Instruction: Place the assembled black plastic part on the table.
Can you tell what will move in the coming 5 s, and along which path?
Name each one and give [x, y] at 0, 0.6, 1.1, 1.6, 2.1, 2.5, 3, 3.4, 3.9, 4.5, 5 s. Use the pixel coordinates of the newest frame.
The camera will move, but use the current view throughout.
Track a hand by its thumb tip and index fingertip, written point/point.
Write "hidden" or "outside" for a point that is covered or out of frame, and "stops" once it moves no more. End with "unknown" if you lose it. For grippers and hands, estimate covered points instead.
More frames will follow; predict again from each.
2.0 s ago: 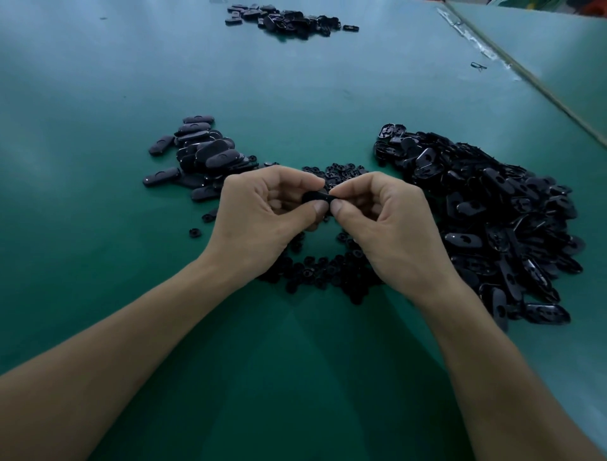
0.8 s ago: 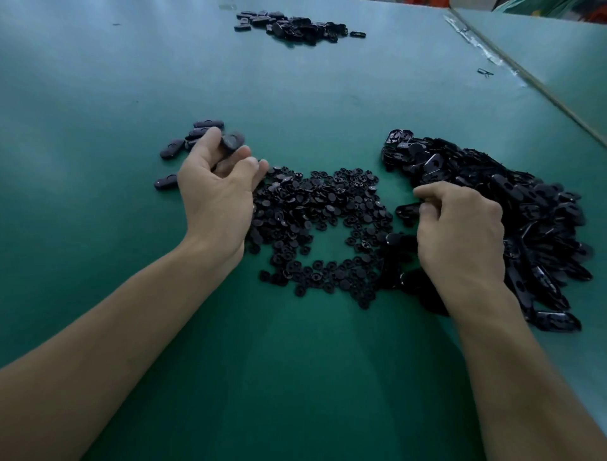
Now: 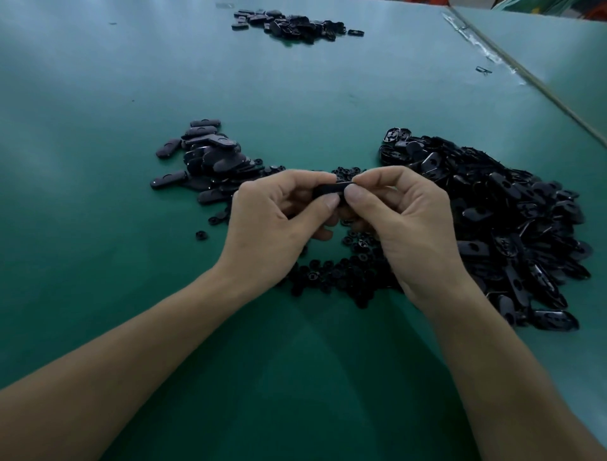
black oval plastic shell: [333, 191] [321, 186] [320, 185] [319, 188] [322, 193] [323, 201] [320, 200] [317, 199] [329, 199] [327, 202] [279, 158]
left hand: [333, 199]/[336, 180] [304, 182]/[307, 180] [304, 182]/[306, 179] [310, 191]/[307, 180] [324, 200]/[323, 187] [331, 210]/[329, 193] [330, 210]/[328, 192] [329, 205]/[324, 192] [334, 210]/[333, 189] [330, 212]/[327, 191] [277, 166]/[273, 157]
right hand: [348, 189]/[354, 186] [331, 225]/[334, 214] [325, 212]/[325, 215] [343, 195]/[332, 185] [337, 200]/[331, 188] [335, 207]/[329, 202] [338, 206]/[326, 195] [336, 202]/[327, 185] [340, 207]/[341, 194] [338, 207]/[340, 202] [416, 206]/[417, 187]

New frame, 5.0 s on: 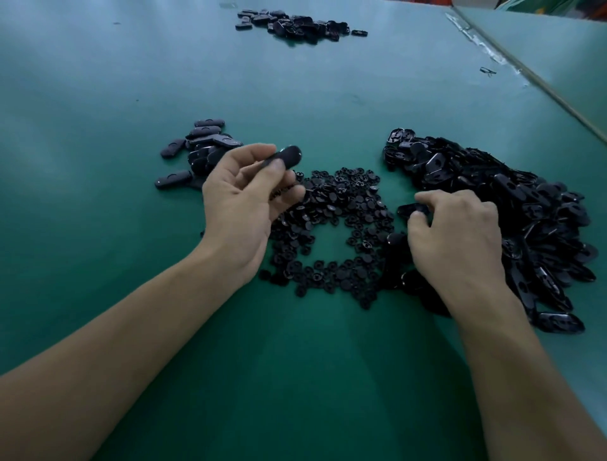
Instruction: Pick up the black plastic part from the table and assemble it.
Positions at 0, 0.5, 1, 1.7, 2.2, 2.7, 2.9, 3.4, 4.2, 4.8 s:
black oval plastic shell: [283, 159] [224, 145] hidden hidden hidden hidden hidden hidden hidden hidden
black oval plastic shell: [413, 210] [411, 214] [376, 193] [353, 194] [337, 187] [324, 181] [322, 182] [326, 189] [333, 198] [327, 200]
left hand: [281, 167]/[277, 158] [238, 150]/[228, 134] [293, 163]/[293, 151] [342, 207]/[343, 195] [321, 191]/[326, 179] [311, 184]/[312, 177] [309, 187]/[311, 179] [317, 193]/[318, 183] [333, 207]/[336, 192] [329, 208]/[333, 194]
right hand: [418, 208]/[420, 188] [401, 207]/[413, 207] [375, 196]/[372, 165] [350, 191]/[356, 177] [355, 196]/[350, 184] [336, 217]/[336, 219] [354, 196]/[349, 207] [363, 192]/[353, 170] [342, 209]/[341, 202] [335, 210]/[332, 200]

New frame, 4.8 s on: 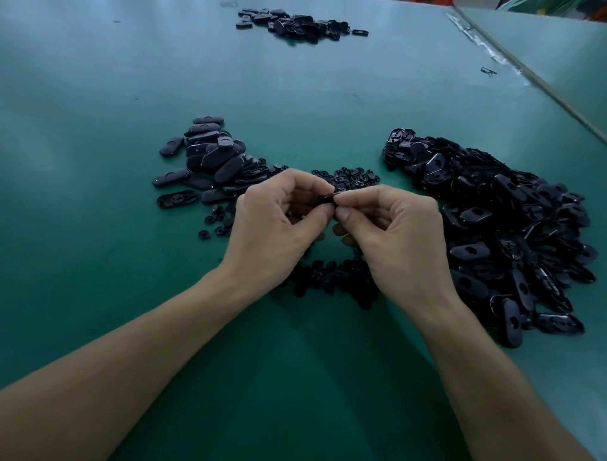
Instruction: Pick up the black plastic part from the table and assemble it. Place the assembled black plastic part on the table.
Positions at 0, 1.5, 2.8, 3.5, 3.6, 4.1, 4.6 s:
black oval plastic shell: [326, 199] [333, 204] [274, 152] hidden hidden hidden hidden
black oval plastic shell: hidden hidden hidden [378, 198] [354, 200] [346, 198] [321, 186]
left hand: [328, 207]/[332, 193] [337, 213]/[336, 193] [272, 158]/[273, 142] [272, 155]/[268, 126] [311, 168]/[313, 148] [332, 197]/[334, 189] [308, 182]/[315, 168]
right hand: [335, 209]/[331, 199] [343, 212]/[344, 204] [422, 232]/[413, 214] [383, 201]/[374, 172] [361, 199]/[358, 181] [359, 191]/[354, 184] [347, 218]/[346, 204]

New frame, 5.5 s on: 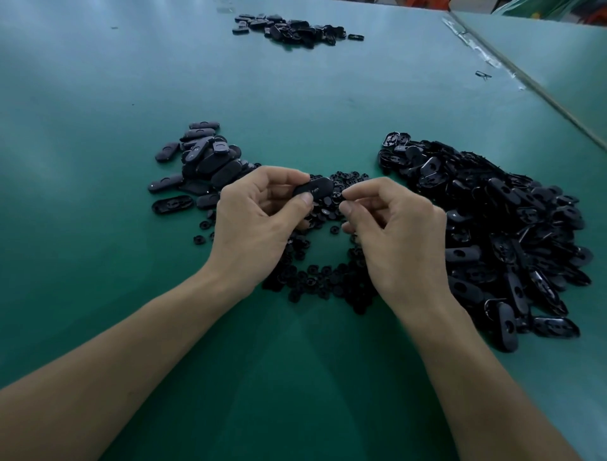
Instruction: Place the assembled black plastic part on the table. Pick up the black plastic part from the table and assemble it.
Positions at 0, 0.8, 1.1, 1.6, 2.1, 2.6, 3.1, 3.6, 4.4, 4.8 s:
black oval plastic shell: [314, 189] [320, 197] [326, 202] [328, 203] [324, 204] [318, 207] [322, 205] [324, 208] [289, 173] [258, 138]
left hand: [311, 195]/[310, 181] [315, 203]/[316, 186] [324, 212]/[325, 194] [326, 214]/[331, 197] [325, 214]/[330, 197] [328, 217]/[328, 200] [328, 214]/[330, 193] [330, 219]/[331, 193] [285, 178]/[288, 168] [251, 144]/[252, 133]
right hand: [345, 202]/[341, 194] [332, 210]/[337, 197] [341, 203]/[338, 188] [335, 204]/[342, 195] [330, 209]/[333, 203] [329, 209]/[322, 196] [334, 211]/[330, 191] [334, 216]/[334, 210] [403, 212]/[382, 210] [364, 235]/[376, 236]

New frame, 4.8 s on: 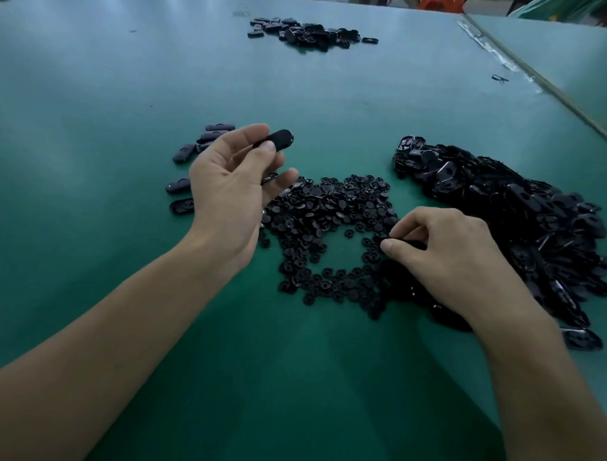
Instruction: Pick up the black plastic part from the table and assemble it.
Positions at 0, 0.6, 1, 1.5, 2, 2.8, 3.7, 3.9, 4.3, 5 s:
black oval plastic shell: [409, 246] [391, 217] [357, 208] [331, 197] [332, 196] [330, 194] [329, 196] [337, 202] [334, 200] [338, 206]
small round black button: [349, 233] [349, 233] [349, 233] [349, 233] [345, 229] [356, 207] [363, 192] [357, 194] hidden hidden
left hand: [268, 147]/[269, 137] [256, 160]/[225, 115] [339, 200]/[345, 192] [319, 196]/[323, 187] [320, 200]/[325, 187] [327, 198]/[338, 172] [336, 194]/[334, 188] [330, 193]/[326, 189] [331, 204]/[334, 193] [334, 214]/[339, 201]
right hand: [378, 240]/[390, 241] [379, 216]/[371, 194] [354, 214]/[358, 201] [345, 231]/[347, 217] [345, 226]/[345, 223] [367, 205]/[353, 198] [365, 193]/[361, 185] [358, 195]/[359, 187] [344, 207]/[343, 201] [349, 211]/[345, 204]

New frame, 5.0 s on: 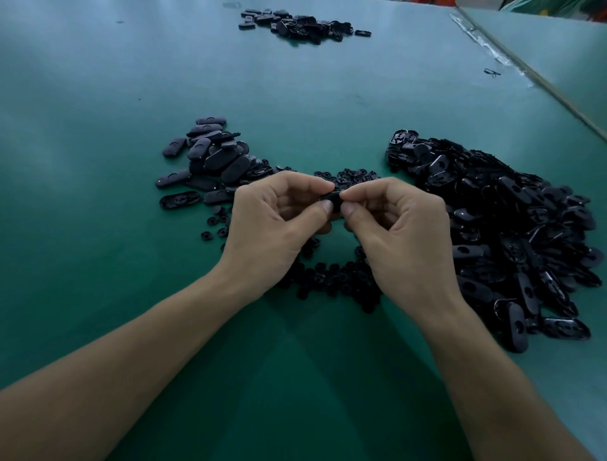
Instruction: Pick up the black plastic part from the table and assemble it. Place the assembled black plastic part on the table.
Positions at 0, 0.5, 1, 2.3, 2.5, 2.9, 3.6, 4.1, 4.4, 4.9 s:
black oval plastic shell: [332, 199] [331, 202] [326, 202] [336, 209] [331, 208] [318, 178] [265, 170] hidden hidden hidden
black oval plastic shell: hidden hidden hidden hidden hidden hidden [439, 202] [435, 203] [380, 206] [338, 205]
left hand: [329, 207]/[333, 193] [339, 213]/[335, 192] [336, 209]/[335, 195] [340, 215]/[342, 199] [338, 215]/[339, 194] [313, 181]/[313, 172] [253, 160]/[246, 137] [312, 188]/[316, 182] [324, 203]/[327, 200] [330, 198]/[330, 194]
right hand: [343, 204]/[340, 197] [344, 205]/[339, 200] [341, 209]/[332, 201] [344, 215]/[344, 211] [340, 215]/[340, 209] [433, 217]/[436, 197] [438, 197]/[438, 180] [422, 203]/[439, 183] [361, 210]/[370, 193] [339, 208]/[339, 189]

